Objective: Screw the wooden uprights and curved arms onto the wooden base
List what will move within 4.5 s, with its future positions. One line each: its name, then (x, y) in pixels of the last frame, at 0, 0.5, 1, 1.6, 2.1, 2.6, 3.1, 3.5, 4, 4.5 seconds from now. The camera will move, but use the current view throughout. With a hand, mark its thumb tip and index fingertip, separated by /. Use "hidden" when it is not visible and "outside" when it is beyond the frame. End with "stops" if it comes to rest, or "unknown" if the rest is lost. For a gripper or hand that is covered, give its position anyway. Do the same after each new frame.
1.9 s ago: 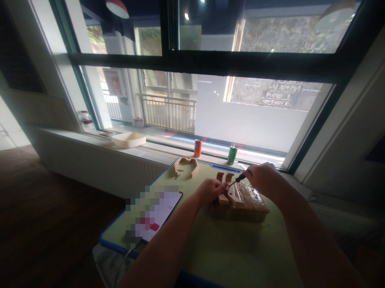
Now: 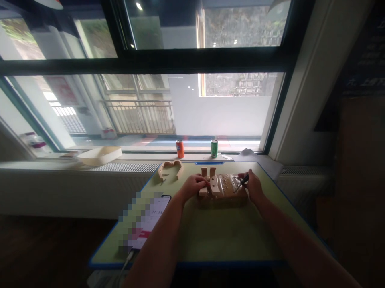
black-handled screwdriver: (243, 182) (245, 182) (246, 180) (246, 180) (247, 181) (238, 178) (227, 175) (211, 166) (213, 170) (212, 171)
left hand: (206, 184)/(210, 185) (206, 184)/(211, 185) (198, 176)/(206, 173) (211, 176)/(214, 173) (212, 182)/(214, 179) (213, 187)/(215, 182) stops
right hand: (249, 170)/(242, 176) (252, 170)/(246, 176) stops

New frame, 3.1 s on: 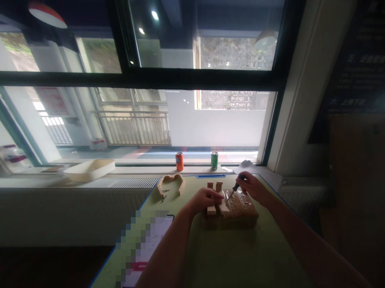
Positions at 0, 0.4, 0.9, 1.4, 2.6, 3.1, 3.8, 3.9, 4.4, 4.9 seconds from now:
black-handled screwdriver: (235, 188) (221, 179) (222, 184) (222, 185) (221, 183) (223, 187) (223, 182) (222, 182) (225, 183) (226, 184)
right hand: (239, 178)/(239, 178) (219, 173)/(217, 172) (220, 178)/(218, 177) (218, 179)/(218, 177) (218, 177)/(215, 170) (218, 180)/(226, 180) (219, 172)/(221, 173) (220, 170)/(221, 172) (225, 170)/(229, 175) (223, 172)/(227, 176)

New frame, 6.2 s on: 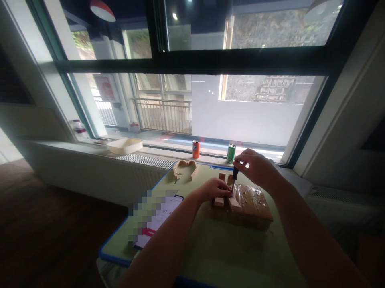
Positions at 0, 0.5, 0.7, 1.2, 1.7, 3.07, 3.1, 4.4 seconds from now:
right hand: (238, 163)/(236, 163) (237, 164)/(235, 163) (238, 164)/(233, 161) (235, 165)/(238, 169) (233, 165)/(237, 166) (232, 167)/(234, 167) (233, 167)/(234, 167) (230, 169)/(238, 170)

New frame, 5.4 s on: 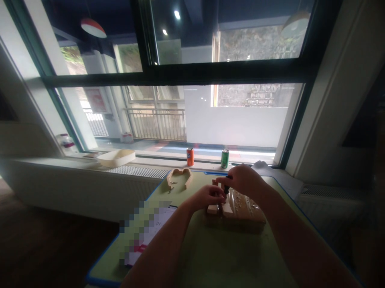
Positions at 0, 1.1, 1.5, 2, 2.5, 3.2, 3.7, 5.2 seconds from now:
black-handled screwdriver: (226, 190) (223, 190) (226, 188) (228, 190) (220, 169) (214, 172) (218, 176) (246, 180)
curved wooden arm with holes: (188, 177) (188, 177) (188, 177) (188, 177) (188, 177) (188, 177) (186, 177) (228, 167)
left hand: (226, 201)/(227, 199) (227, 197)/(225, 196) (228, 196)/(229, 195) (228, 197)/(230, 194) (209, 181)/(210, 180) (199, 187)/(192, 178) (194, 190)/(193, 188) (214, 186)/(220, 176)
right hand: (220, 181)/(233, 184) (221, 177)/(221, 180) (224, 179)/(225, 178) (222, 179)/(239, 182) (232, 162)/(228, 166) (224, 168)/(223, 168) (227, 168)/(225, 172) (236, 158)/(236, 163)

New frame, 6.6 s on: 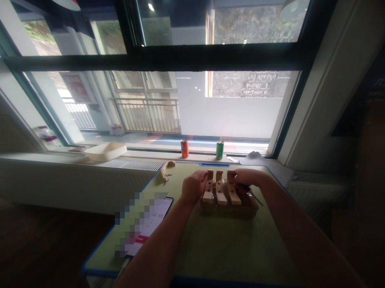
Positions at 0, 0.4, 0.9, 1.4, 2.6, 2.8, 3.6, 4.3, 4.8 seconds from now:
black-handled screwdriver: (250, 193) (257, 186) (238, 171) (169, 219) (187, 205) (187, 206) (181, 217) (171, 235) (231, 162)
left hand: (208, 176)/(208, 174) (208, 176)/(207, 175) (203, 173)/(203, 175) (148, 182)/(150, 180) (170, 180)/(171, 178) unknown
right hand: (230, 183)/(232, 185) (236, 174)/(239, 175) (237, 147)/(237, 145) (165, 251)/(163, 260) (179, 230)/(174, 236) (178, 230)/(175, 236) (177, 229)/(176, 234) outside (223, 165)/(222, 155)

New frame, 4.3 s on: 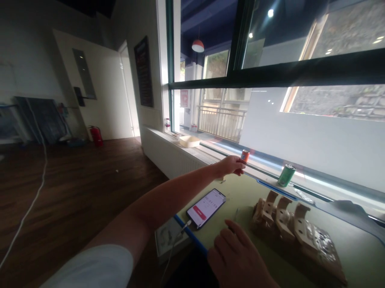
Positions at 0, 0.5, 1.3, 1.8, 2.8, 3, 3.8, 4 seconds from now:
black-handled screwdriver: (234, 222) (323, 192) (337, 213) (307, 211) (308, 212) (313, 216) hidden hidden
left hand: (246, 167)/(248, 166) (311, 175)/(312, 177) (305, 167)/(300, 167) (269, 182)/(267, 182) (288, 204)/(290, 205) (288, 204)/(289, 205) (294, 212)/(297, 215) (295, 212)/(296, 216)
right hand: (216, 251)/(218, 259) (310, 190)/(310, 179) (330, 217)/(325, 219) (307, 212)/(303, 214) (307, 218)/(299, 215) (307, 217)/(301, 216) (310, 224)/(305, 221) (312, 224)/(307, 222)

